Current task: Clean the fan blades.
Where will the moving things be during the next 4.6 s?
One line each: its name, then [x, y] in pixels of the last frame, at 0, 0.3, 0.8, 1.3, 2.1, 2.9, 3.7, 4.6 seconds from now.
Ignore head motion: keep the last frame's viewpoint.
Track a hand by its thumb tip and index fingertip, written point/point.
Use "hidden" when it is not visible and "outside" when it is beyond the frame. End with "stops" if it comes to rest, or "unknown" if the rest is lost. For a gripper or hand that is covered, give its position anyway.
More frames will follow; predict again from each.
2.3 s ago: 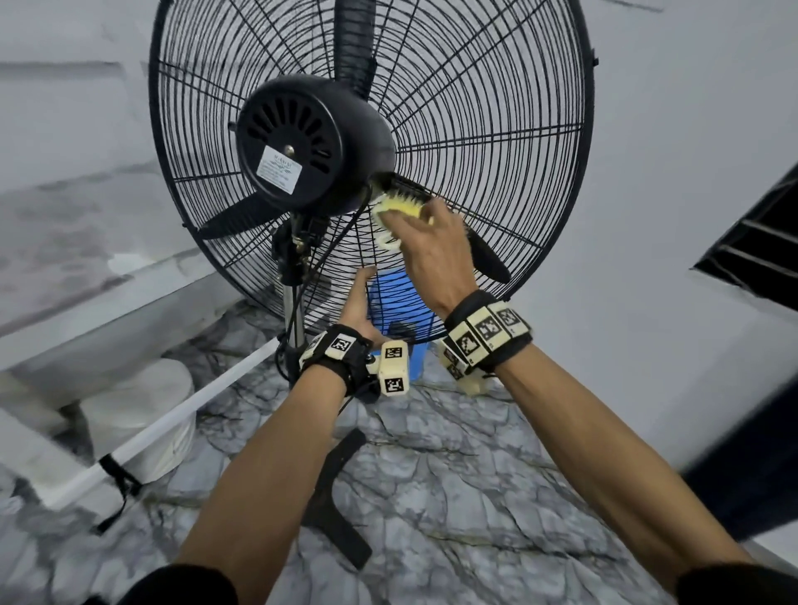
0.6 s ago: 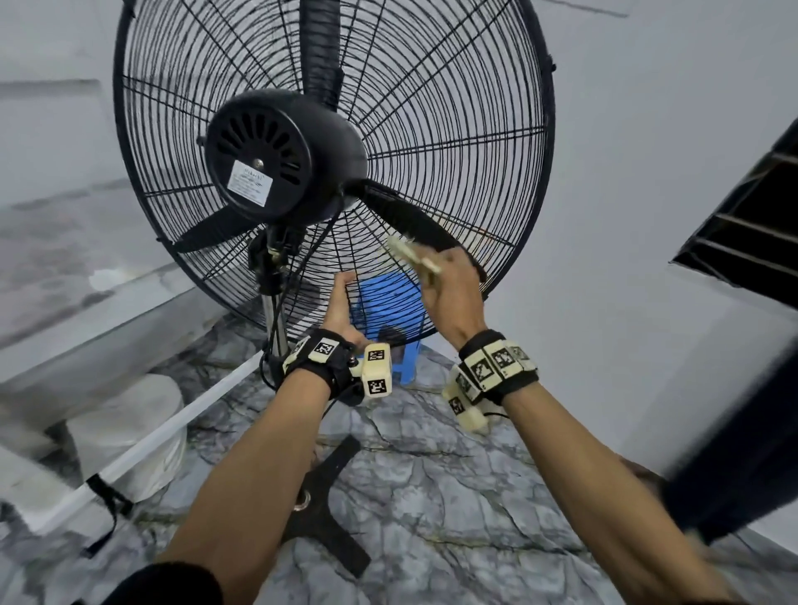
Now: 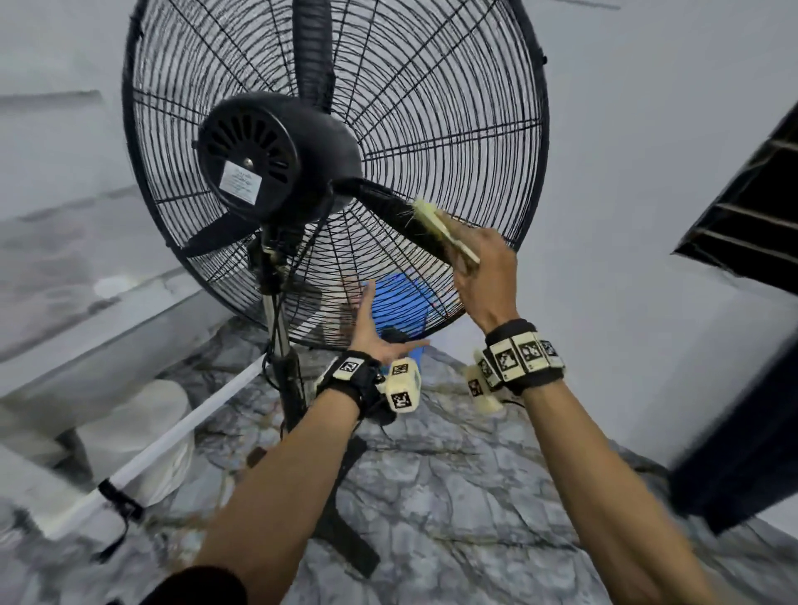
yellow scrub brush: [438, 227] [449, 221] [455, 228] [454, 241] [489, 242] [434, 325] [522, 264] [521, 242]
left hand: [388, 280]/[407, 312] [396, 285]/[401, 306] [391, 281]/[402, 298] [392, 282]/[404, 300] [404, 283]/[410, 308] [396, 280]/[402, 308] [401, 283]/[414, 294] [400, 282]/[407, 297]
right hand: [456, 251]/[449, 215] [466, 265]/[457, 223] [469, 276]/[454, 230] [464, 295]/[449, 244] [501, 280]/[496, 250] [457, 351]/[440, 325] [535, 271]/[537, 261] [525, 268]/[532, 250]

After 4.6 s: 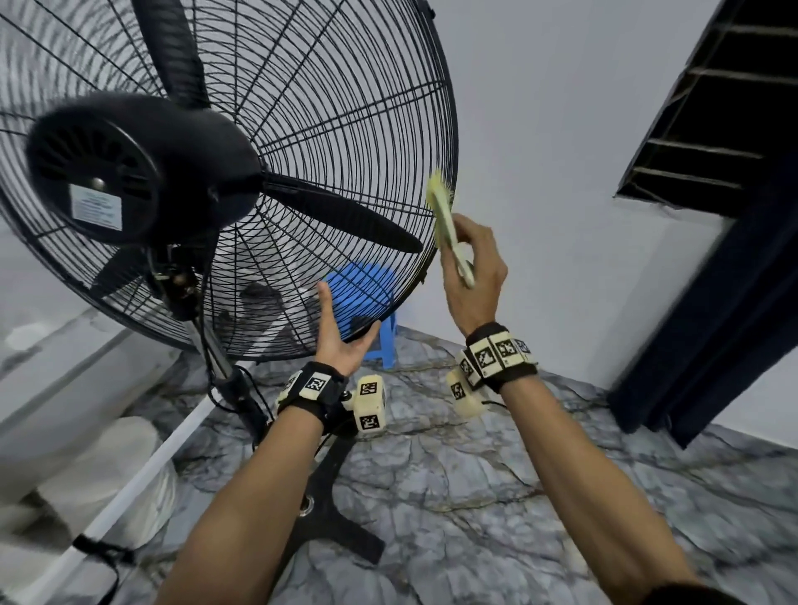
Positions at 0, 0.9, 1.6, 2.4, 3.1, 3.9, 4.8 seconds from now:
yellow scrub brush: [444, 216] [447, 225] [385, 297] [432, 225] [392, 233] [289, 171] [339, 190]
left hand: [329, 280]/[344, 292] [326, 284]/[343, 290] [339, 276]/[336, 296] [340, 278]/[348, 300] [355, 290]/[285, 266] [339, 296]/[267, 207] [337, 295]/[270, 220]
right hand: [453, 243]/[457, 223] [470, 256]/[463, 224] [404, 334]/[388, 296] [451, 275]/[436, 230] [413, 241]/[411, 228] [317, 206]/[295, 180] [361, 224]/[338, 220]

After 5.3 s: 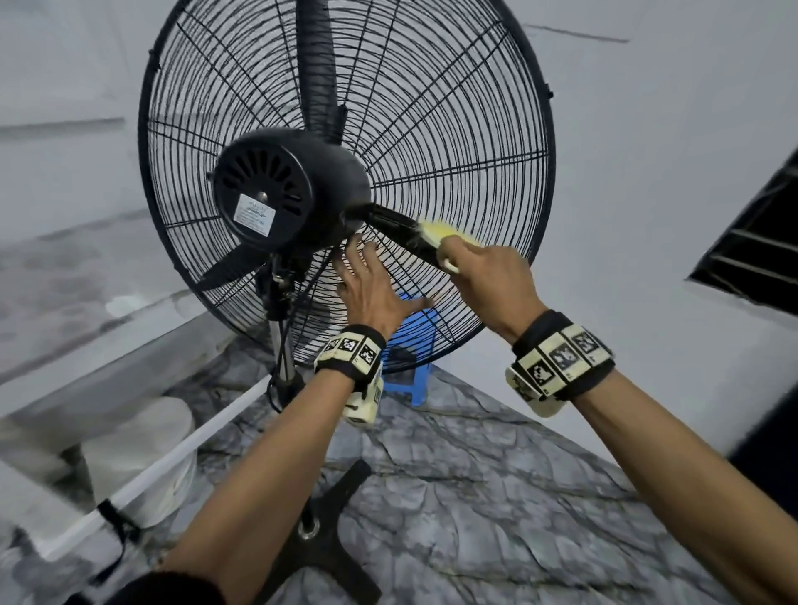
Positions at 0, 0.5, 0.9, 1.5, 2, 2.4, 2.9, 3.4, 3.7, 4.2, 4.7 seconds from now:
yellow scrub brush: [446, 237] [486, 249] [485, 260] [510, 272] [516, 270] [545, 269] [522, 275] [511, 223] [421, 193] [417, 197] [402, 214]
left hand: [438, 303]/[371, 252] [437, 301]/[371, 252] [436, 299]/[368, 250] [435, 301]/[368, 253] [435, 298]/[365, 251] [440, 301]/[366, 252] [435, 299]/[364, 250] [438, 302]/[369, 250] [429, 308]/[365, 248] [423, 315]/[365, 247] [417, 317]/[366, 252]
right hand: [458, 271]/[447, 255] [485, 273]/[483, 268] [494, 285]/[486, 283] [551, 300]/[542, 305] [556, 274]/[562, 281] [580, 281]/[569, 278] [554, 289]/[549, 289] [524, 228]/[528, 232] [396, 209]/[400, 203] [399, 224]/[397, 204] [396, 215]/[399, 209]

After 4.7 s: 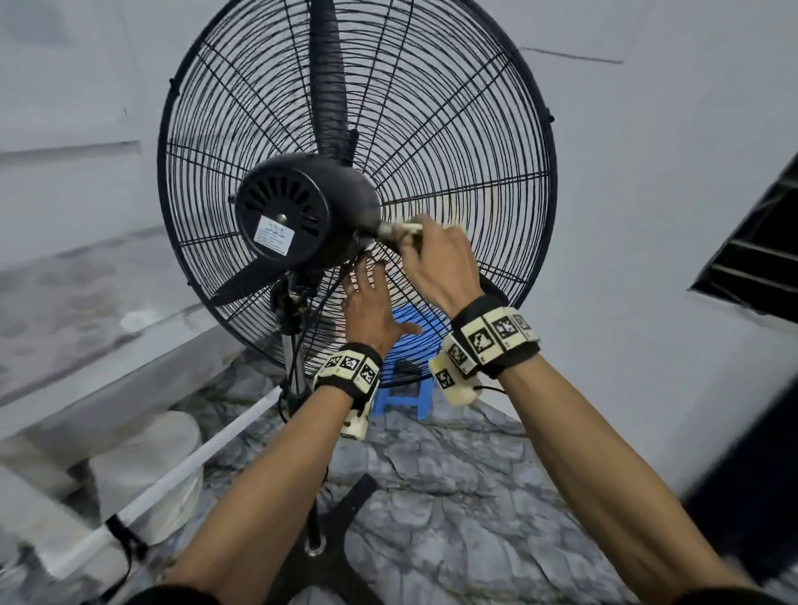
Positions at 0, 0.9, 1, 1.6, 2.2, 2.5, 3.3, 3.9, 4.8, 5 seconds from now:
yellow scrub brush: [409, 230] [442, 217] [419, 247] [463, 207] [455, 245] [457, 249] [479, 254] [522, 187] [528, 226] [538, 194]
right hand: [404, 231]/[407, 226] [423, 233]/[427, 221] [420, 249]/[422, 245] [447, 219]/[447, 208] [456, 237]/[455, 239] [463, 235]/[459, 245] [495, 230]/[488, 250] [531, 194]/[513, 204] [560, 214]/[542, 224] [566, 195]/[560, 194]

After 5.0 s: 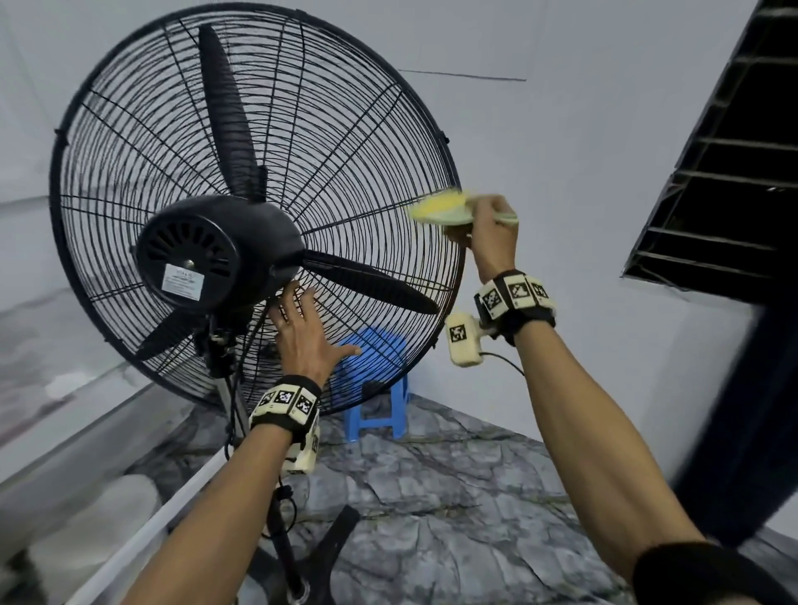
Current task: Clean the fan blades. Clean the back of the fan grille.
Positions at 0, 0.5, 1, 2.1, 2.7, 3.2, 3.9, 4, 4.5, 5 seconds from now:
yellow scrub brush: [448, 210] [463, 216] [459, 192] [480, 188] [468, 248] [456, 271] [344, 220] [346, 207] [335, 227] [383, 209]
left hand: [362, 351]/[309, 295] [360, 351]/[308, 295] [359, 351]/[307, 295] [363, 353]/[310, 296] [364, 349]/[308, 290] [364, 317]/[328, 262] [299, 274]/[251, 215] [298, 267]/[247, 212] [293, 259]/[241, 209] [300, 266]/[249, 215]
right hand: [473, 208]/[467, 207] [493, 211]/[491, 207] [489, 174]/[483, 187] [498, 169]/[505, 146] [476, 215]/[474, 206] [460, 230]/[453, 233] [321, 230]/[323, 225] [320, 222]/[323, 223] [318, 232]/[321, 237] [362, 204]/[364, 210]

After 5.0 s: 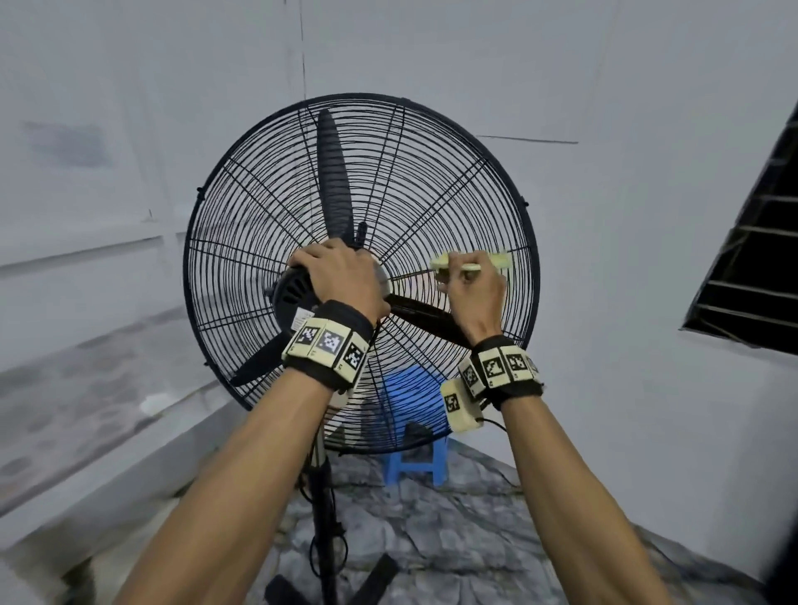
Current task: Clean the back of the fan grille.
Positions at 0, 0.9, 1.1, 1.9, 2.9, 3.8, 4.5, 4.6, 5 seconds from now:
yellow scrub brush: [470, 262] [480, 264] [460, 274] [548, 248] [503, 257] [403, 235] [398, 237] [408, 255] [405, 252]
right hand: [452, 258]/[452, 263] [469, 264]/[467, 269] [445, 282]/[446, 288] [590, 239]/[576, 246] [522, 259]/[543, 247] [406, 265]/[388, 254] [422, 265]/[396, 265] [426, 269]/[400, 274] [414, 264]/[393, 262]

